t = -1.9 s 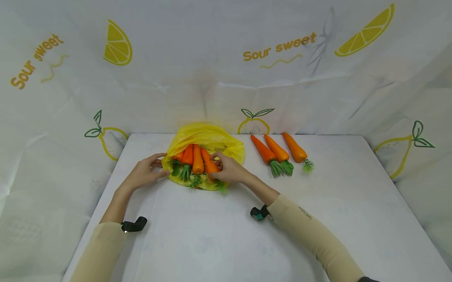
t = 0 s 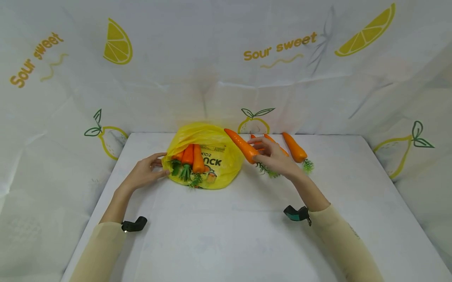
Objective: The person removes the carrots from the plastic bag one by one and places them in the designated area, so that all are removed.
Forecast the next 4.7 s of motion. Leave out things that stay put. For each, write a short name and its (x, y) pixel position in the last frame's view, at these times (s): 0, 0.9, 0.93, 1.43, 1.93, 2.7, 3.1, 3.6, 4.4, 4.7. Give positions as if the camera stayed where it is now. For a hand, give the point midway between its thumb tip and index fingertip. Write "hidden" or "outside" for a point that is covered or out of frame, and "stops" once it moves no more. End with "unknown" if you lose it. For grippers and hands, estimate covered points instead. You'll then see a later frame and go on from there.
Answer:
orange carrot with feathery leaves: (244, 147) (284, 136) (286, 136) (303, 138) (307, 143) (301, 149) stops
right hand: (256, 151) (296, 139) (297, 139) (314, 140) (319, 144) (311, 149) (310, 150) (311, 150) (310, 144) (303, 143)

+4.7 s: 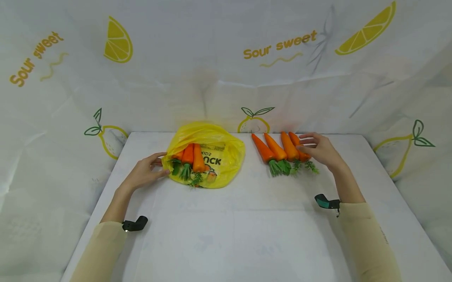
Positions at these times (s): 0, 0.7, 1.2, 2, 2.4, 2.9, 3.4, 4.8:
light orange carrot with feathery leaves: (198, 159) (198, 159) (198, 159) (198, 159) (198, 159) (198, 159) (198, 159) (207, 161)
right hand: (303, 142) (278, 140) (248, 146) (214, 159) (204, 163) (197, 165) (198, 166) (210, 171)

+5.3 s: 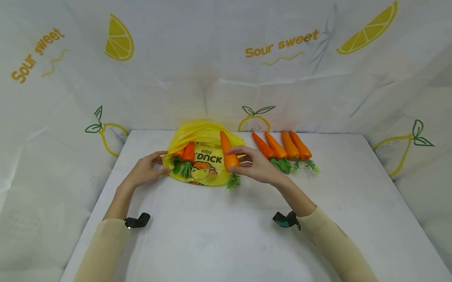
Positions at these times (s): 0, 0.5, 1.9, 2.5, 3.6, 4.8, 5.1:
light orange carrot with feathery leaves: (229, 154) (246, 156) (252, 172) stops
right hand: (233, 163) (251, 164) (254, 180) (255, 178) (235, 155) (197, 156) (191, 158)

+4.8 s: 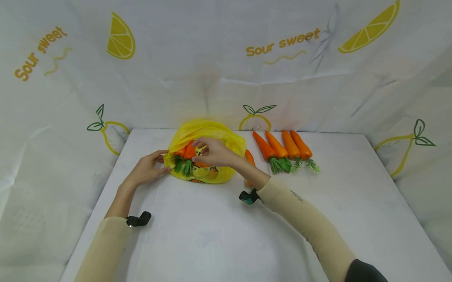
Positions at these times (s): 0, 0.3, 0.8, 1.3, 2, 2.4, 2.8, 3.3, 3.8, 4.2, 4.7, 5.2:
red-orange carrot with green stalks: (190, 151) (190, 151) (190, 153) (193, 154) (196, 156) (199, 154) (203, 157) (222, 155) (251, 155) (262, 160) (262, 169) (261, 173)
right hand: (197, 154) (192, 156) (188, 158) (192, 162) (198, 162) (203, 160) (210, 165) (230, 166) (259, 166) (270, 171) (271, 178) (269, 182)

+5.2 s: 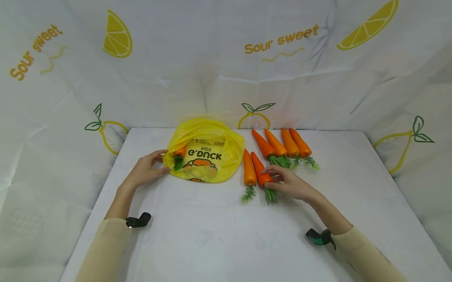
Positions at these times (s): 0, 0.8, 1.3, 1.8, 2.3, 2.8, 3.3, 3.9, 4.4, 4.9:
right hand: (269, 180) (273, 182) (277, 167) (258, 154) (229, 143) (203, 147) (186, 154) (179, 153) (179, 154) (184, 157)

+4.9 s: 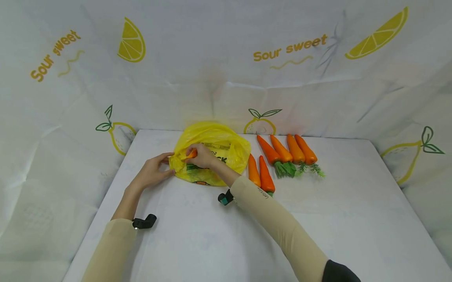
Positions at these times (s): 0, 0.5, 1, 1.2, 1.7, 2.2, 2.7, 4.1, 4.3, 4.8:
orange carrot with broad leaves: (190, 155) (193, 156) (196, 156) (198, 157) (208, 156) (235, 150) (259, 150) (280, 181) stops
right hand: (191, 159) (196, 159) (200, 161) (203, 162) (216, 162) (243, 156) (269, 160) (287, 187) (287, 188) (285, 191)

